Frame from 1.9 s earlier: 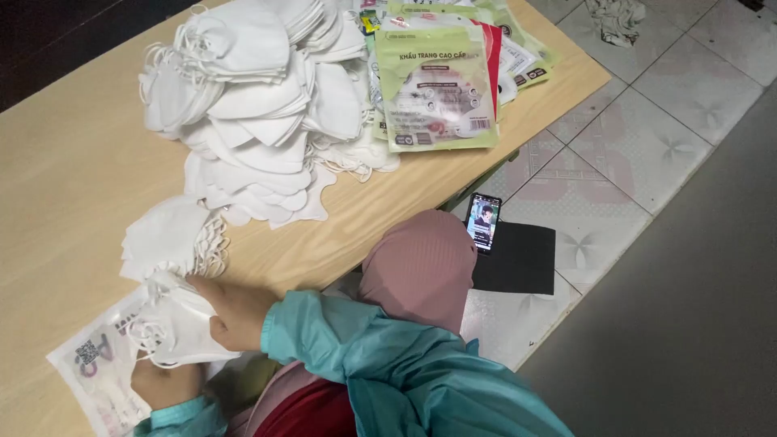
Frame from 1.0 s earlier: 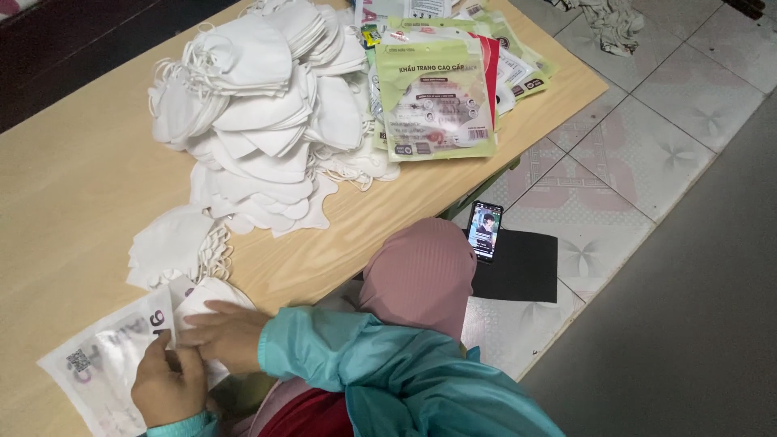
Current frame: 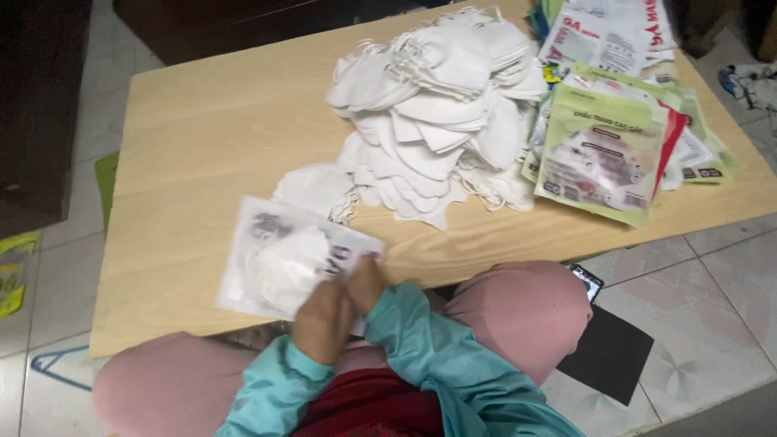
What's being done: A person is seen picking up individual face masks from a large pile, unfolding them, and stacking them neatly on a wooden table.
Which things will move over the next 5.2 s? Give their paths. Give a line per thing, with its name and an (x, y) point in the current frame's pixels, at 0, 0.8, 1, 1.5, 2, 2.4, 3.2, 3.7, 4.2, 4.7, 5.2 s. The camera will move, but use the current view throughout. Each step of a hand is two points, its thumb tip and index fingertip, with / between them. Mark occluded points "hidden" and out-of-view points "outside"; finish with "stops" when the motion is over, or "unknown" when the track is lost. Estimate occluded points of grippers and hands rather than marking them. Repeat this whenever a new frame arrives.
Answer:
white 9A MASK pouch: (301, 263) (283, 302) (140, 220) (193, 165) (188, 175) stops
bundle of white masks: (289, 268) (273, 305) hidden hidden hidden hidden hidden hidden hidden hidden hidden
small stack of white masks: (314, 192) (314, 192) (314, 192) (314, 192) (321, 199) (323, 232) (320, 231) (319, 228) (318, 231) (316, 235) (333, 228)
left hand: (347, 300)/(342, 274) (258, 321)/(242, 319) (147, 267)/(133, 255) (211, 216)/(210, 179) (329, 207)/(286, 178) (331, 258)/(297, 221) (306, 232)/(286, 224) (283, 230)/(281, 221) (267, 235)/(291, 233) (298, 247)/(293, 229) (305, 238)/(290, 232)
right hand: (337, 273)/(329, 268) (311, 286)/(307, 279) (348, 239)/(344, 232) (336, 254)/(332, 245) (335, 257)/(331, 249) (353, 233)/(366, 211) (398, 208)/(397, 199) (400, 207)/(396, 200) (360, 229)/(359, 225) (344, 246)/(344, 229) (380, 210)/(386, 203)

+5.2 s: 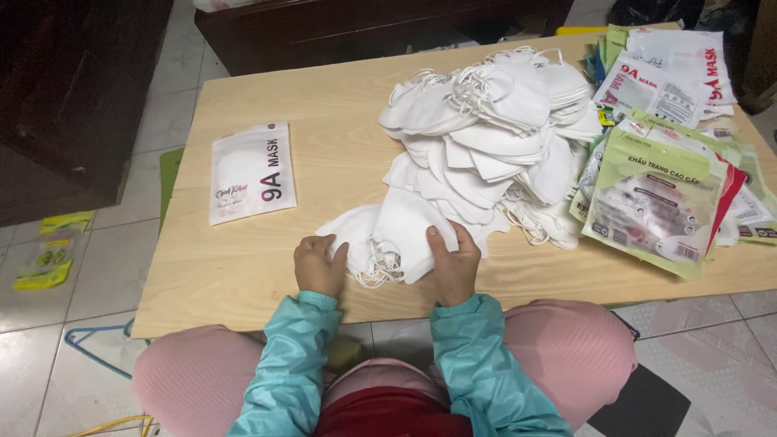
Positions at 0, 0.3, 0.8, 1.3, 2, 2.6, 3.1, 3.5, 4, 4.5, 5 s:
left hand: (347, 246)/(333, 238) (348, 248)/(335, 237) (301, 235)/(292, 227) (357, 245)/(339, 217) (343, 251)/(326, 236) (338, 249)/(326, 239) (314, 233)/(311, 226) (352, 239)/(341, 222) (331, 236)/(325, 226) (335, 249)/(328, 238) (330, 247)/(326, 241)
right hand: (429, 228)/(435, 221) (430, 227)/(435, 221) (432, 227)/(436, 221) (437, 227)/(410, 231) (416, 243)/(421, 228) (451, 231)/(461, 218) (450, 231)/(457, 219) (425, 235)/(428, 221) (441, 228)/(453, 214) stops

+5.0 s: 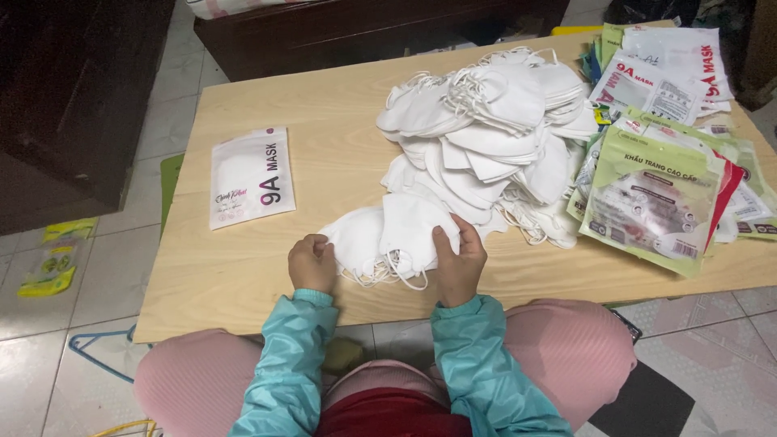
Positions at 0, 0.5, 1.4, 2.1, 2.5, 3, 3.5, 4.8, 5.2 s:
small stack of white masks: (391, 239) (395, 238) (380, 252) (377, 261) (393, 241) (400, 236) (401, 237) (409, 236) (394, 245)
left hand: (329, 249)/(325, 242) (294, 233)/(293, 228) (356, 232)/(347, 230) (383, 259)/(369, 230) (352, 235)/(344, 221) (347, 246)/(329, 234) (343, 244)/(334, 239) (315, 237)/(312, 219) (352, 243)/(352, 228)
right hand: (437, 227)/(450, 214) (438, 228)/(449, 215) (404, 249)/(416, 220) (392, 262)/(400, 226) (411, 236)/(430, 229) (438, 230)/(452, 218) (435, 230)/(449, 217) (430, 229)/(443, 218) (403, 241)/(418, 223)

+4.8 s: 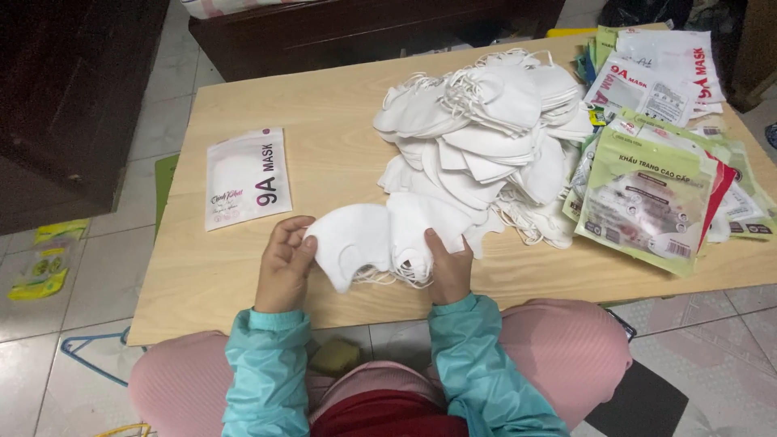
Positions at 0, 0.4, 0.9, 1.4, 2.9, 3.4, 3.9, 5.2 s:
small stack of white masks: (406, 238) (391, 246) (399, 238) (399, 239) (406, 238) (412, 236) (394, 244) (413, 237)
left hand: (312, 239)/(308, 221) (349, 244)/(349, 230) (338, 253)/(319, 240) (334, 251)/(321, 234) (355, 244)/(338, 233) (302, 226)/(298, 220) (364, 241)/(344, 223) (317, 229)/(312, 224)
right hand: (427, 230)/(440, 219) (400, 243)/(415, 225) (425, 233)/(439, 220) (422, 233)/(437, 220) (427, 230)/(446, 220) (426, 230)/(447, 220) (420, 231)/(434, 222) (427, 229)/(452, 219)

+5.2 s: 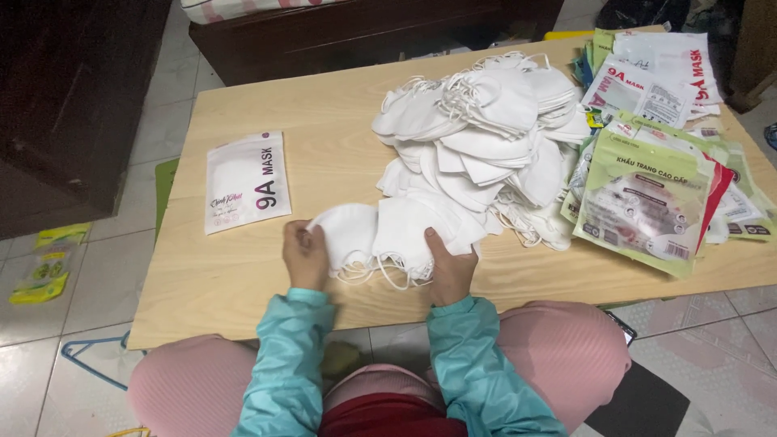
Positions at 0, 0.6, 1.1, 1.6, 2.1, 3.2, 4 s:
small stack of white masks: (410, 238) (390, 248) (399, 242) (401, 243) (402, 240) (392, 244) (404, 240)
left hand: (315, 231)/(310, 226) (348, 235)/(340, 234) (337, 235)/(321, 227) (331, 233)/(330, 229) (340, 231)/(333, 223) (328, 227)/(322, 220) (300, 235)/(287, 220)
right hand: (424, 230)/(449, 220) (403, 241)/(419, 230) (416, 235)/(436, 227) (416, 234)/(436, 225) (418, 230)/(436, 223) (408, 241)/(412, 229) (417, 238)/(424, 226)

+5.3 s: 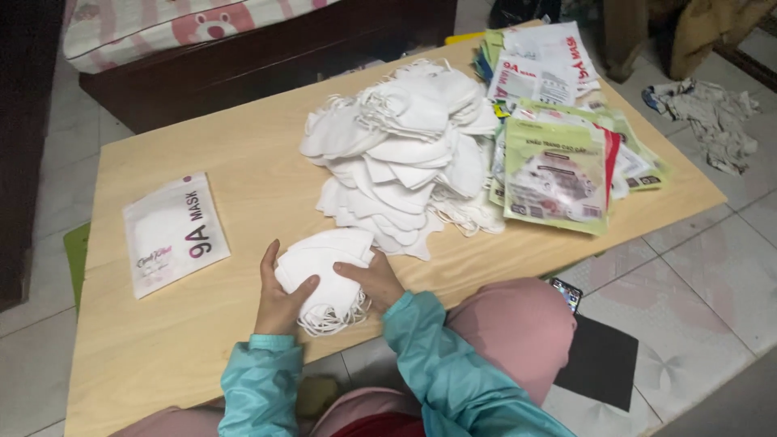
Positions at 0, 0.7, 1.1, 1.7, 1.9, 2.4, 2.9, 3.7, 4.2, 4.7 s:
small stack of white masks: (325, 274) (310, 274) (309, 273) (307, 270) (301, 263) (300, 260) (302, 257) (332, 245) stops
stack of white masks with ear loops: (407, 107) (407, 107) (399, 109) (392, 212) (390, 237) (379, 242) (389, 228) stops
single white mask: hidden hidden hidden hidden hidden hidden (324, 276) (309, 268) (295, 267) (260, 275)
left hand: (317, 280)/(274, 244) (304, 271)/(262, 238) (302, 271)/(262, 239) (298, 268)/(300, 257) (294, 263)/(295, 250) (296, 264)/(298, 253) (293, 257)/(298, 254) (289, 260)/(255, 246) (271, 271)/(272, 259) (231, 284)/(236, 263)
right hand: (330, 268)/(339, 252) (439, 109)/(465, 103) (415, 125)/(445, 114) (417, 200)/(417, 176) (401, 228)/(401, 201) (395, 215)/(398, 209) (338, 254)/(338, 244) (400, 220)/(405, 203) (416, 207)/(415, 206) (413, 215)/(414, 210)

